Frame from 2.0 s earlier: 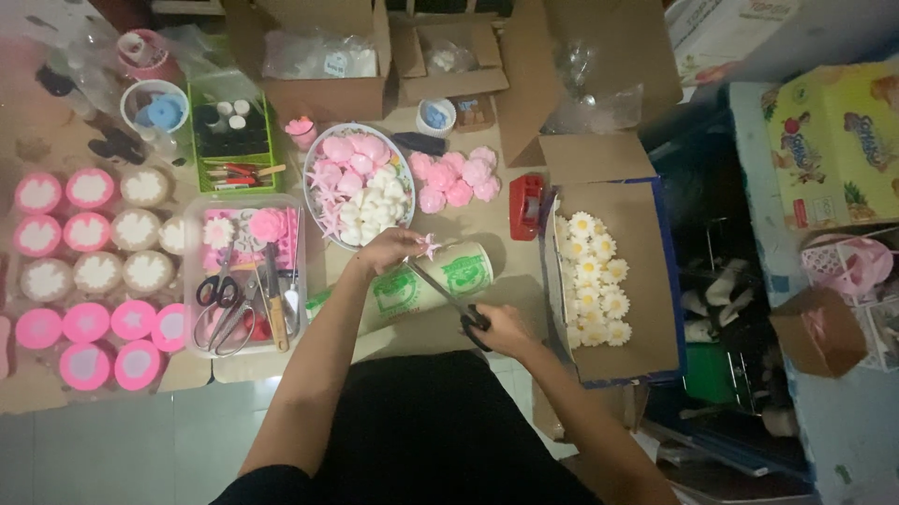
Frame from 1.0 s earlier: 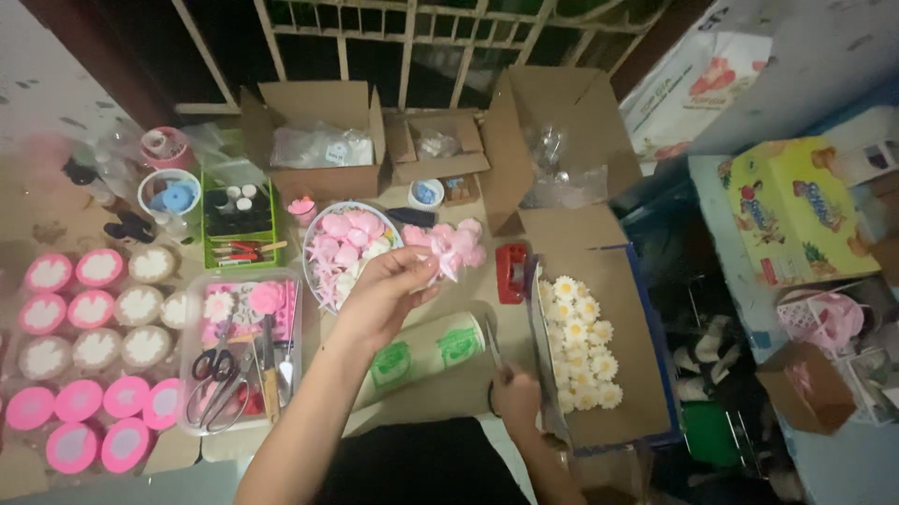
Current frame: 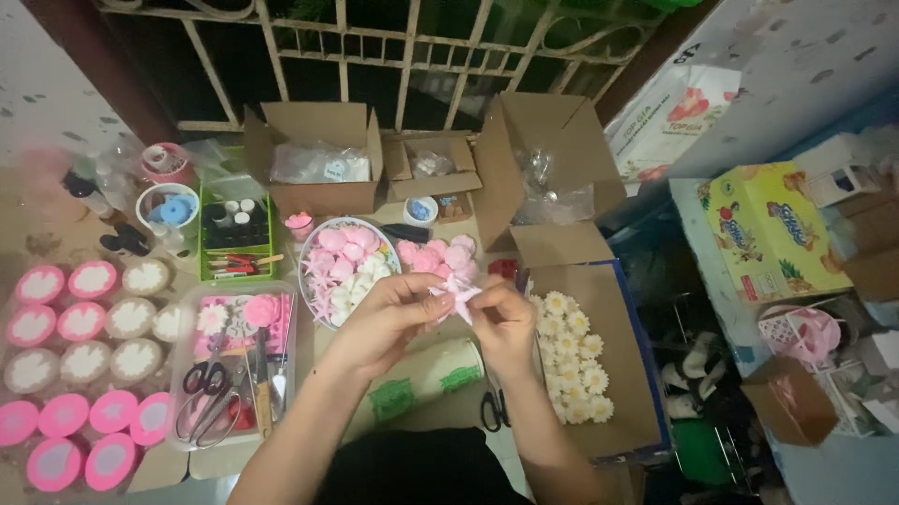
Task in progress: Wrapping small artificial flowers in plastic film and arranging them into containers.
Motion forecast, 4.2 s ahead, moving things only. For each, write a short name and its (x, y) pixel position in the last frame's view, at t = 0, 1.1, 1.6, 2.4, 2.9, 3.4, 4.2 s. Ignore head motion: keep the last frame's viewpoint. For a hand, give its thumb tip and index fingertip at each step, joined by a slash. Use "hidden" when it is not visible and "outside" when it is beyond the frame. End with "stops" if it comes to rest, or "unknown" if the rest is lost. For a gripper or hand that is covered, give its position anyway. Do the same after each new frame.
pink star-shaped flower: (457, 296) (466, 340) (466, 309) (452, 315) (456, 315) (447, 316) (438, 310)
left hand: (443, 301)/(452, 293) (454, 332)/(457, 310) (450, 320)/(459, 313) (443, 327)/(451, 314) (452, 325)/(458, 312) (445, 324)/(447, 308) (433, 317)/(439, 306)
right hand: (465, 308)/(474, 309) (471, 337)/(496, 326) (479, 319)/(487, 318) (493, 304)/(490, 306) (469, 308)/(464, 301) (455, 312)/(450, 308) (477, 317)/(470, 308)

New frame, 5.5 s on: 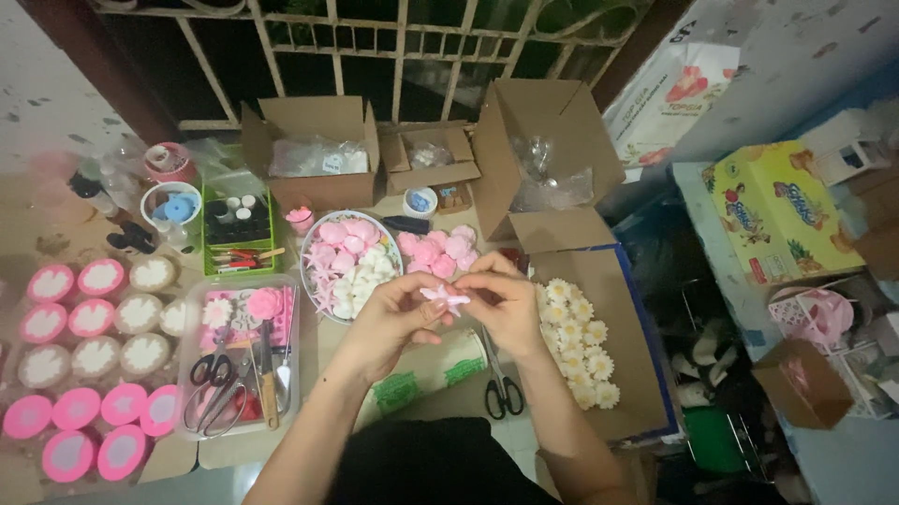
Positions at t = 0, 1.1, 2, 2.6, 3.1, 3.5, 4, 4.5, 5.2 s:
pink star-shaped flower: (447, 297) (455, 302) (455, 304) (459, 320) (456, 322) (454, 314) (443, 300) (433, 300) (326, 235)
left hand: (442, 304)/(449, 291) (455, 312)/(456, 294) (458, 318)/(442, 255) (457, 331)/(451, 267) (460, 335)/(455, 269) (456, 331)/(451, 274) (447, 313)/(446, 290) (435, 307)/(434, 288) (340, 248)/(336, 238)
right hand: (460, 296)/(457, 284) (482, 308)/(475, 300) (480, 305)/(467, 300) (487, 326)/(475, 320) (479, 316)/(479, 313) (468, 302)/(464, 306) (461, 305)/(451, 304) (462, 318)/(449, 304) (506, 391)/(500, 370)

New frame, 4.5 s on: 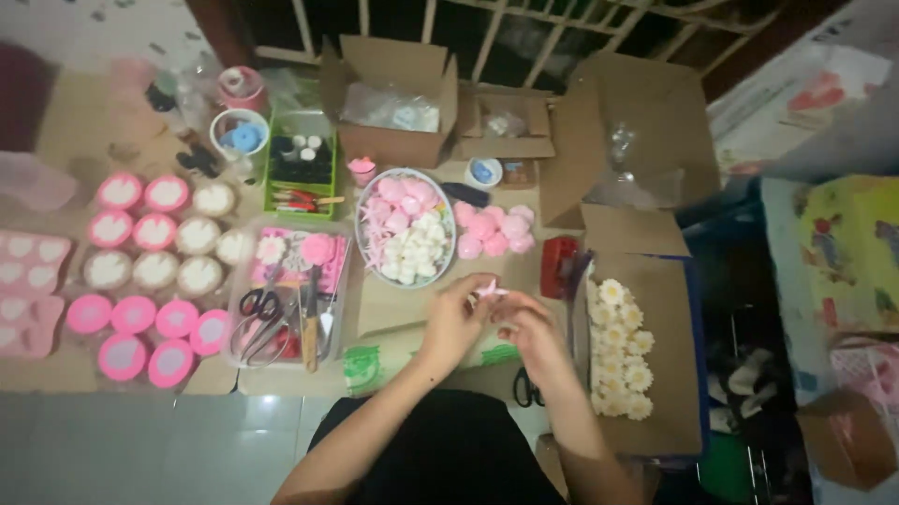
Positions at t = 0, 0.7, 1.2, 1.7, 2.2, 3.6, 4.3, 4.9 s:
green-printed plastic film roll: (414, 355) (414, 355) (414, 355) (426, 351) (420, 356) (413, 353) (417, 343) (438, 349)
pink star-shaped flower: (489, 290) (381, 198) hidden hidden hidden hidden hidden hidden
pink star-shaped flower: hidden hidden hidden hidden hidden (374, 242) (403, 213) (474, 303)
left hand: (491, 299)/(493, 280) (392, 214)/(390, 203) (350, 244)/(348, 250) (490, 334)/(487, 328) (489, 312)/(488, 307) (486, 301)/(491, 284) (490, 285)/(492, 279) (479, 291)/(479, 283)
right hand: (514, 314)/(502, 296) (535, 387)/(533, 366) (535, 316)/(532, 319) (515, 317)/(505, 318) (514, 324)/(500, 326) (379, 259)/(371, 238) (401, 223)/(399, 209) (484, 299)/(478, 295)

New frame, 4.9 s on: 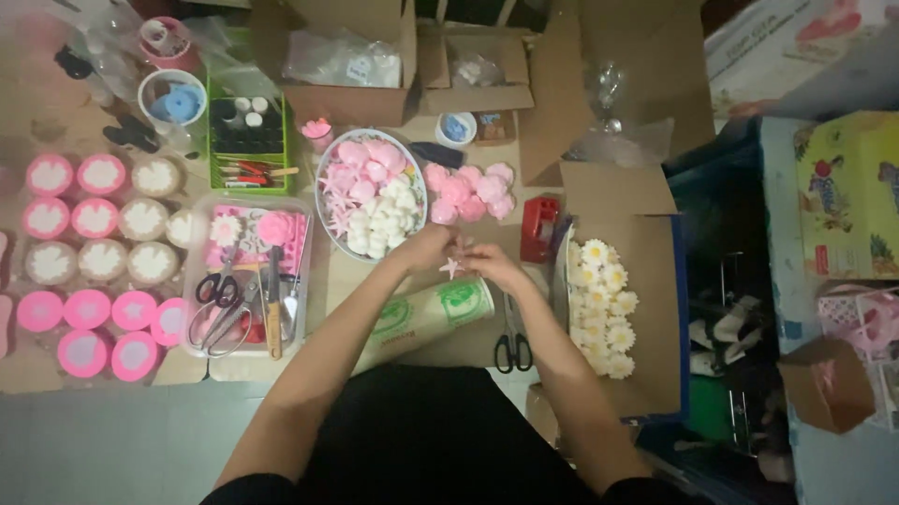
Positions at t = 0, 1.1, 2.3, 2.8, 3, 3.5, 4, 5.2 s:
black-handled scissors: (510, 332) (510, 332) (510, 332) (510, 332) (509, 324) (528, 372) (522, 326) (521, 339)
pink star-shaped flower: (451, 267) (455, 278) (459, 272) (451, 272) (456, 274) (463, 278) (464, 276) (483, 221)
left hand: (455, 254)/(454, 246) (448, 245)/(447, 240) (464, 279)/(459, 272) (458, 277)/(455, 272) (461, 275)/(460, 275) (466, 273)/(466, 277) (462, 277)/(461, 277) (469, 219)/(475, 217)
right hand: (461, 262)/(455, 258) (461, 290)/(451, 271) (461, 283)/(460, 274) (503, 292)/(508, 289) (509, 343)/(515, 339) (530, 390)/(531, 396) (540, 357)/(557, 329) (510, 357)/(524, 359)

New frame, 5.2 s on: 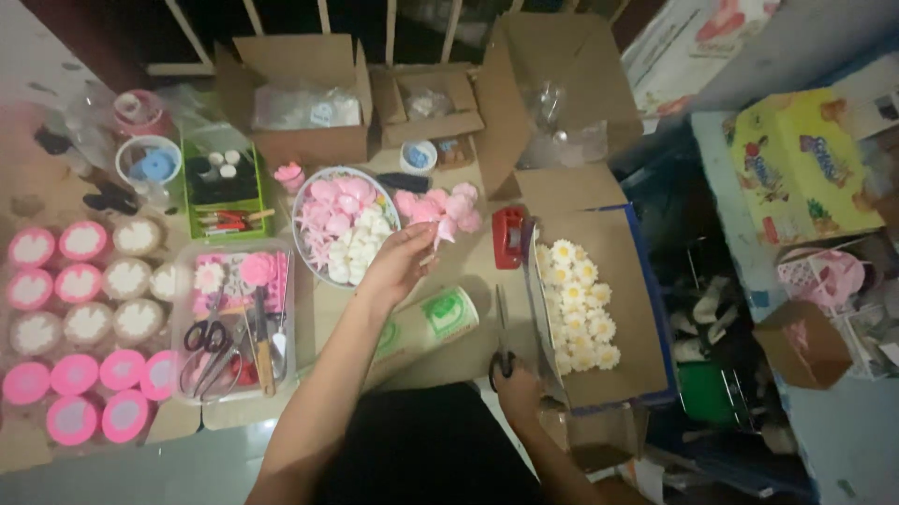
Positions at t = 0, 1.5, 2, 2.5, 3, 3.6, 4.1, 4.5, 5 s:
black-handled scissors: (503, 346) (471, 370) stops
pink star-shaped flower: (444, 231) (451, 249) (452, 268) (449, 275) (437, 270) (444, 276) (444, 274) (449, 312) (431, 278)
left hand: (430, 231)/(437, 229) (440, 249)/(447, 245) (440, 270)/(441, 246) (437, 277)/(443, 272) (432, 274)/(436, 261) (443, 281)/(446, 269) (443, 278)/(441, 257) (442, 304)/(448, 285) (434, 290)/(435, 275)
right hand: (495, 366)/(510, 367) (468, 247)/(474, 239) (466, 258)/(470, 251) (474, 264)/(485, 250) (460, 292)/(467, 283) (477, 265)/(479, 267) (454, 279)/(458, 269) (447, 303)/(461, 290) (470, 295)/(465, 283)

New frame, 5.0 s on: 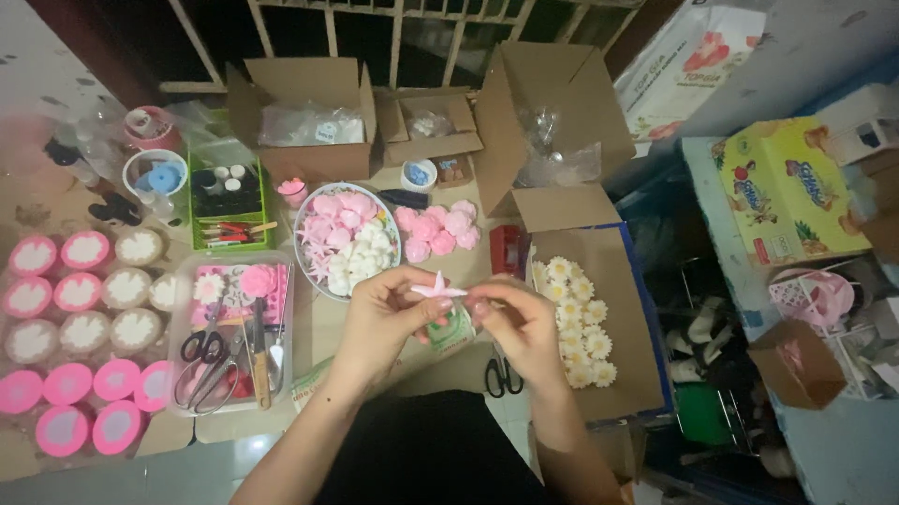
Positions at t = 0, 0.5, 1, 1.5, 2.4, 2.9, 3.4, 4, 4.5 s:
pink star-shaped flower: (440, 292) (443, 294) (449, 299) (453, 307) (438, 293) (447, 294) (450, 303) (452, 328) (408, 301)
left hand: (444, 304)/(445, 289) (448, 307)/(446, 291) (447, 307)/(449, 292) (450, 320)/(446, 280) (442, 307)/(432, 259) (441, 303)/(441, 283) (434, 303)/(447, 290) (445, 325)/(454, 313) (413, 304)/(409, 298)
right hand: (477, 309)/(472, 297) (473, 303)/(474, 298) (472, 301)/(472, 294) (462, 312)/(466, 306) (464, 313)/(459, 302) (461, 308)/(466, 300) (470, 310)/(473, 309) (471, 314)/(475, 308) (425, 300)/(420, 296)

